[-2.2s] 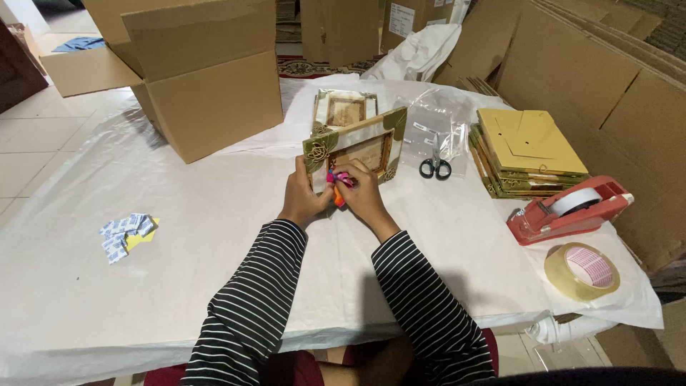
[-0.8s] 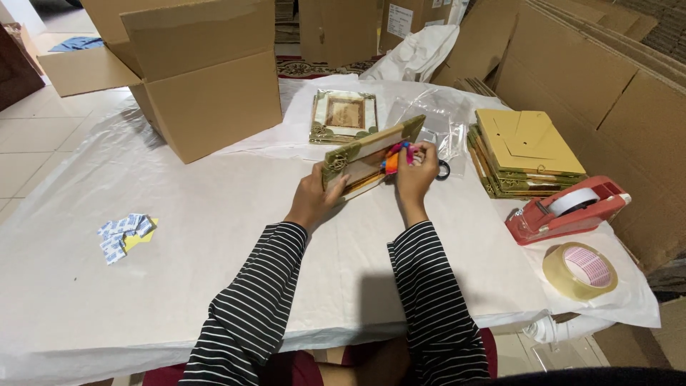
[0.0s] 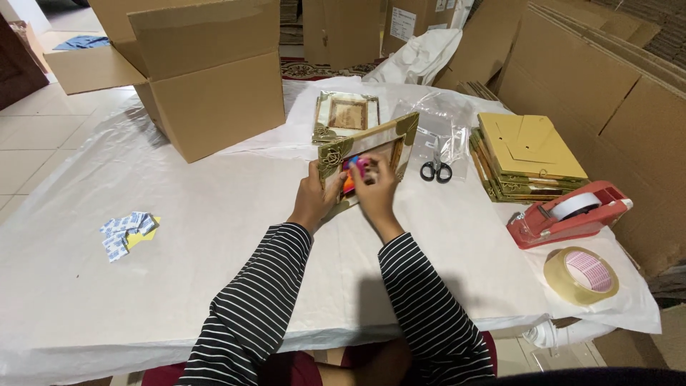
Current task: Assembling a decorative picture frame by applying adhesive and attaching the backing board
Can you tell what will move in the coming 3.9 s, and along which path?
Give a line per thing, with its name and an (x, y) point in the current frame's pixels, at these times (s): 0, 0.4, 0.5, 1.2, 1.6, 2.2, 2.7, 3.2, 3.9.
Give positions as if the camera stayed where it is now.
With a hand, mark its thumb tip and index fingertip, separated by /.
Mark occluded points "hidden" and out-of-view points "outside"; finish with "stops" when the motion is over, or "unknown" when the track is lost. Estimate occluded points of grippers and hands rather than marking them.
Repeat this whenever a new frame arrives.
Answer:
small multicolored cloth: (355, 172) (353, 175) (362, 171) (357, 172) (350, 184) (351, 184) (349, 192) (351, 178) (351, 186)
right hand: (349, 166)/(360, 159) (358, 172)/(356, 167) (365, 169)/(363, 164) (360, 168)/(358, 163) (346, 181)/(346, 177) (349, 181)/(350, 178) (348, 192)/(350, 189) (349, 176)/(348, 174) (348, 182)/(348, 177)

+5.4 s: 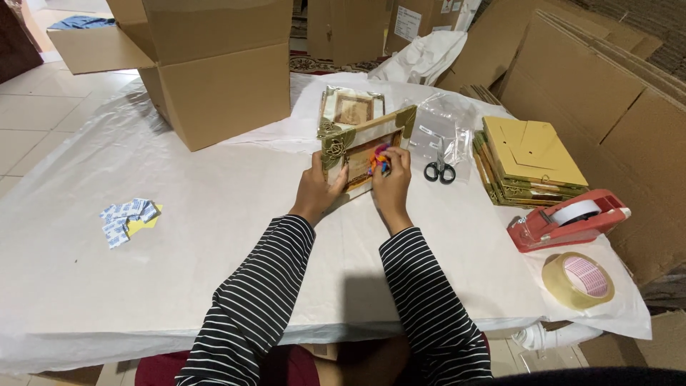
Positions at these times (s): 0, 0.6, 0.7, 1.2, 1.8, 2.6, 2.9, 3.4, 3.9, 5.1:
small multicolored cloth: (379, 160) (392, 146) (392, 147) (386, 164) (397, 153) (382, 173) (360, 186) (347, 197) (350, 175) (403, 152)
right hand: (381, 166)/(383, 156) (378, 159)/(389, 143) (380, 160)/(389, 145) (386, 171)/(386, 167) (399, 160)/(401, 148) (382, 178)/(385, 172) (362, 188)/(362, 181) (345, 194)/(344, 188) (354, 165)/(355, 155) (409, 146)/(409, 141)

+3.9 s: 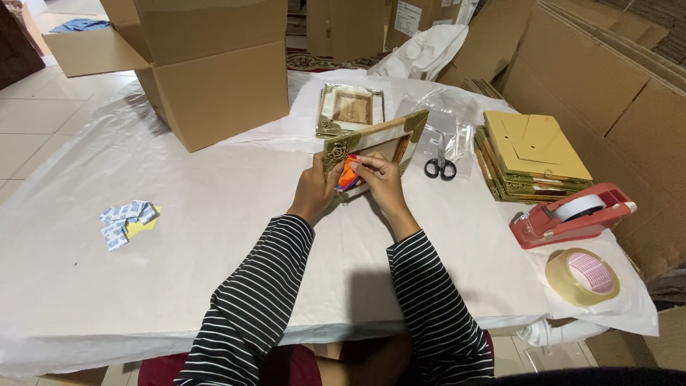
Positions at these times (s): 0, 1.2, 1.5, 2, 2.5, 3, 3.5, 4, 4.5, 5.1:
small multicolored cloth: (348, 174) (402, 149) (394, 160) (381, 176) (344, 196) (343, 179) (349, 170) (363, 159) (399, 147) (386, 165)
right hand: (352, 163)/(352, 153) (407, 143)/(408, 137) (399, 158)/(399, 152) (386, 171)/(387, 165) (343, 191)/(341, 184) (351, 167)/(351, 158) (356, 169)/(355, 161) (367, 159)/(371, 155) (407, 148)/(411, 143) (395, 174)/(395, 170)

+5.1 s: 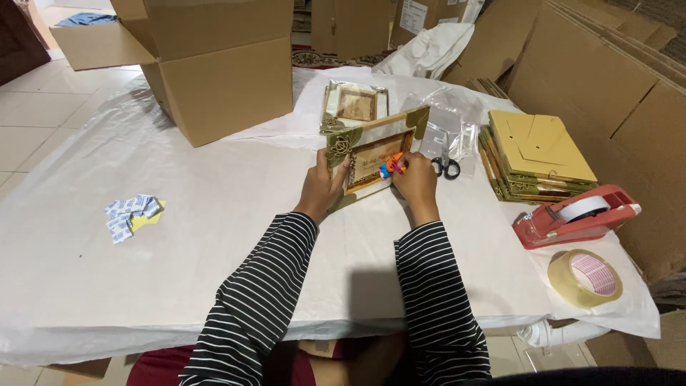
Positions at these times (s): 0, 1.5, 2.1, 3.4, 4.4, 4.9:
small multicolored cloth: (391, 165) (367, 163) (400, 152) (380, 173) (359, 181) (361, 166)
right hand: (400, 174)/(401, 170) (372, 162)/(371, 154) (405, 152)/(408, 145) (378, 182)/(383, 180) (353, 188)/(358, 183) (357, 174)/(359, 166)

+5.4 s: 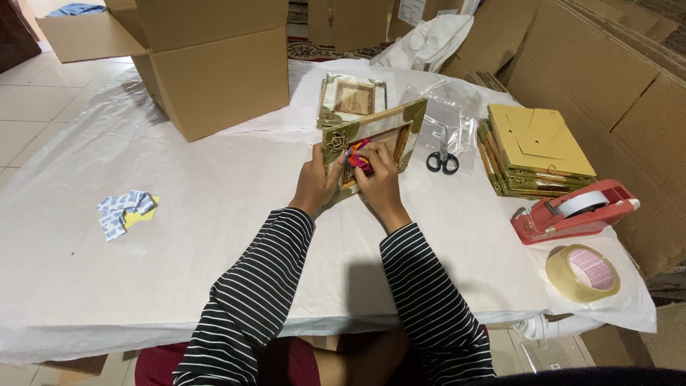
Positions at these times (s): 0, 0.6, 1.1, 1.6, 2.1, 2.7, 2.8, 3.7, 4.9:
small multicolored cloth: (359, 157) (361, 156) (364, 155) (379, 148) (397, 142) (400, 142) (401, 141) (398, 145) (388, 156)
right hand: (359, 163)/(355, 153) (362, 160)/(358, 152) (366, 157)/(364, 150) (382, 152)/(381, 143) (395, 147)/(400, 139) (399, 145)/(402, 137) (400, 146)/(403, 137) (395, 149)/(398, 140) (382, 163)/(389, 159)

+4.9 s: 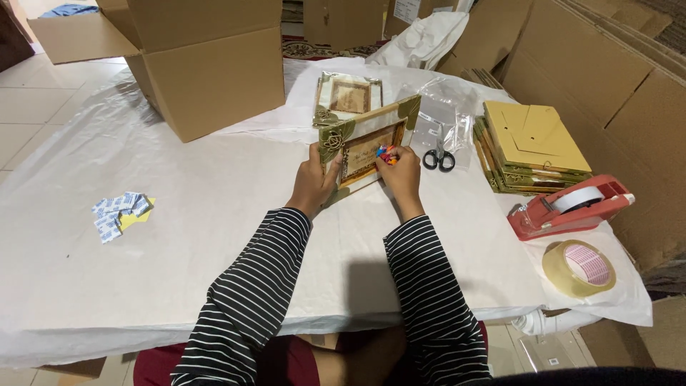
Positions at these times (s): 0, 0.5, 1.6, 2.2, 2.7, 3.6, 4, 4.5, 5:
white picture frame with gold corners: (369, 148) (371, 148) (371, 148) (371, 148) (371, 146) (384, 149) (383, 145) (376, 146) (381, 148)
small multicolored cloth: (386, 154) (387, 155) (387, 154) (386, 155) (349, 176) (366, 148) (373, 132) (341, 149) (349, 143)
left hand: (339, 157)/(329, 147) (340, 157)/(330, 148) (342, 158)/(331, 147) (341, 158)/(331, 149) (339, 156)/(329, 147) (354, 168)/(342, 158) (353, 167)/(347, 159) (344, 165)/(336, 154) (346, 168)/(339, 158)
right hand: (380, 161)/(387, 157) (380, 161)/(387, 158) (381, 161)/(388, 157) (381, 161)/(388, 157) (339, 183)/(348, 173) (368, 158)/(365, 147) (370, 148)/(372, 130) (347, 160)/(341, 145) (355, 164)/(355, 133)

